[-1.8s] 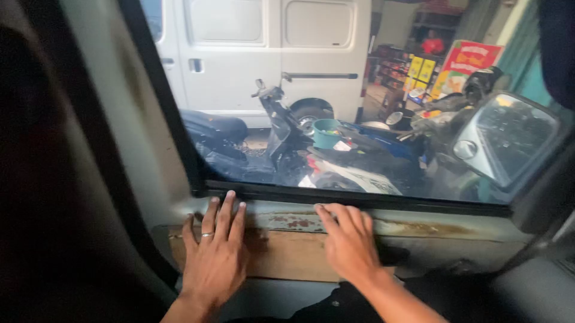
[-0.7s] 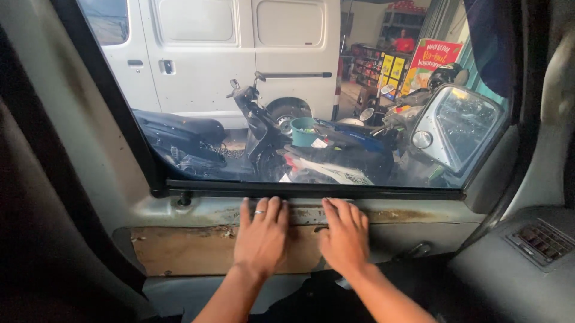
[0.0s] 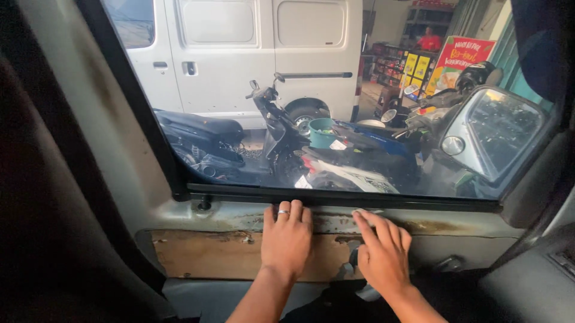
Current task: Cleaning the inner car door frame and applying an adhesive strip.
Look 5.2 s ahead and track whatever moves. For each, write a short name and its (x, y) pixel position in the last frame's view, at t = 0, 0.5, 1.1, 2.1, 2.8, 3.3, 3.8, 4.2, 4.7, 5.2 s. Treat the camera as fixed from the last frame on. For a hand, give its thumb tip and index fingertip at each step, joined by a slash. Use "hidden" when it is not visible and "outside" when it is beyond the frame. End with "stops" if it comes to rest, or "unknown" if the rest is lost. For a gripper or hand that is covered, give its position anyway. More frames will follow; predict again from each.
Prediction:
crumpled white wipe: (367, 212) (329, 208) (364, 206) (392, 217) (425, 223) (366, 214) (473, 234) (400, 230) (480, 235) (436, 233)
left hand: (302, 232)/(301, 215) (302, 230)/(301, 215) (308, 228)/(307, 211) (296, 243)/(288, 213) (302, 248)/(298, 217) (309, 248)/(303, 216) (361, 263)/(356, 232) (364, 273)/(371, 234) (365, 278)/(373, 239) (362, 279)/(370, 242)
right hand: (367, 244)/(355, 213) (328, 244)/(318, 211) (358, 235)/(352, 206) (368, 252)/(376, 218) (400, 260)/(403, 220) (343, 254)/(354, 211) (452, 267)/(461, 229) (384, 277)/(385, 234) (481, 275)/(487, 232) (412, 284)/(421, 235)

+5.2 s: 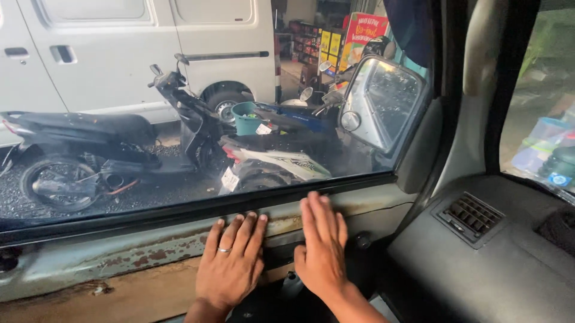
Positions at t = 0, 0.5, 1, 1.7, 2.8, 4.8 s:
crumpled white wipe: (322, 196) (368, 191) (324, 201) (380, 190) (397, 189) (234, 308)
left hand: (260, 252)/(261, 217) (302, 239)/(297, 203) (302, 243)/(298, 205) (303, 243)/(300, 203) (304, 246)/(300, 204) (190, 232)/(179, 195)
right hand: (306, 245)/(308, 199) (359, 227)/(351, 191) (326, 243)/(318, 207) (361, 219)/(363, 186) (378, 212)/(390, 182) (247, 285)/(241, 276)

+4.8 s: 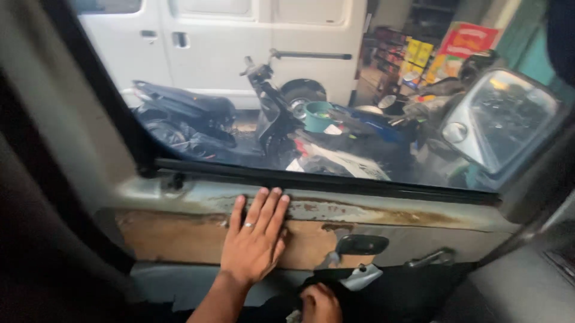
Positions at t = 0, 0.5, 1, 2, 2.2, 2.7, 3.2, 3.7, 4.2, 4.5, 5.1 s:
crumpled white wipe: (295, 317) (314, 285) (338, 246) (307, 236) (335, 223) (318, 218) (224, 210) (290, 217) (202, 206) (238, 211) (208, 190)
left hand: (283, 232)/(283, 195) (287, 233)/(287, 195) (289, 234)/(286, 194) (270, 243)/(278, 202) (243, 257)/(250, 212) (155, 249)/(170, 195) (162, 245)/(174, 193) (176, 239)/(176, 215) (176, 229)/(175, 206) (179, 236)/(183, 203) (185, 233)/(188, 184)

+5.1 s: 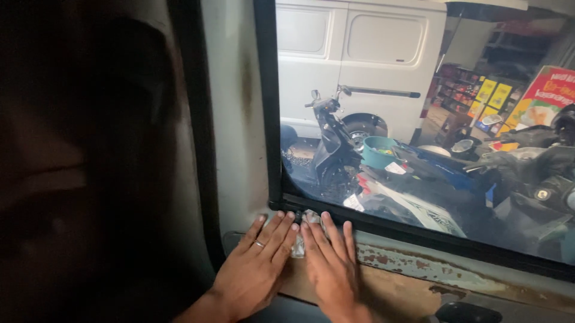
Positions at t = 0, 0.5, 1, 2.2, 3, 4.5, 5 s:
crumpled white wipe: (305, 231) (354, 250) (319, 247) (297, 218) (297, 228) (314, 229) (337, 246)
left hand: (281, 271)/(293, 225) (282, 273)/(289, 222) (280, 270)/(291, 223) (284, 250)/(277, 236) (275, 255)/(272, 237) (286, 267)/(291, 235) (285, 261)/(290, 232)
right hand: (311, 254)/(307, 225) (361, 268)/(359, 238) (330, 259)/(326, 231) (307, 220)/(311, 212) (308, 226)/(306, 217) (319, 272)/(318, 234) (347, 265)/(337, 249)

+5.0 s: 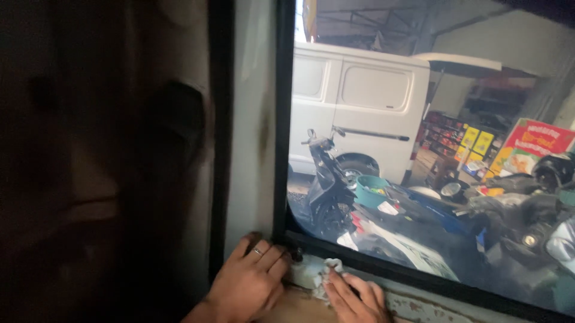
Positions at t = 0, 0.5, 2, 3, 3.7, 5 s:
crumpled white wipe: (327, 277) (264, 149) (248, 115) (243, 180) (241, 114) (249, 136)
left hand: (277, 290)/(283, 261) (256, 222)/(249, 174) (230, 210)/(222, 157) (226, 215)/(221, 160) (217, 211)/(221, 161) (232, 217)/(230, 164)
right hand: (336, 297)/(327, 281) (282, 172)/(272, 154) (258, 158)/(254, 117) (251, 215)/(245, 178) (243, 151)/(243, 103) (258, 164)/(251, 123)

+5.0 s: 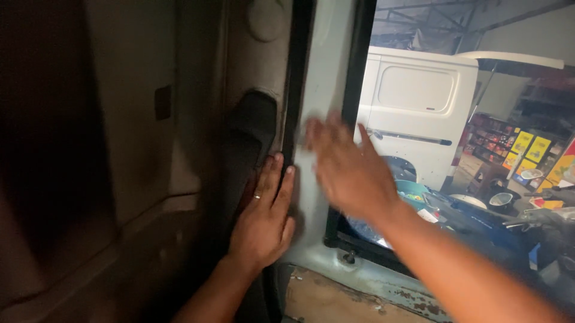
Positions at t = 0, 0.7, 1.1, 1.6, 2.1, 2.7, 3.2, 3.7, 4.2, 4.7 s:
crumpled white wipe: (307, 138) (299, 208) (308, 97) (306, 191) (308, 126) (316, 103) (312, 205) (314, 77) (316, 126) (309, 100)
left hand: (288, 219)/(288, 167) (289, 216)/(287, 166) (285, 217)/(285, 166) (289, 218)/(286, 166) (290, 222)/(288, 168) (294, 221)/(296, 170) (296, 217)/(296, 169) (304, 210)/(307, 148) (313, 205)/(312, 146) (302, 192)/(308, 133)
right hand: (316, 167)/(311, 125) (310, 237)/(303, 202) (313, 137)/(313, 89) (322, 216)/(307, 180) (315, 167)/(314, 125) (324, 147)/(320, 106) (310, 247)/(309, 218) (317, 114)/(322, 65) (325, 153)/(318, 115) (316, 127)/(315, 81)

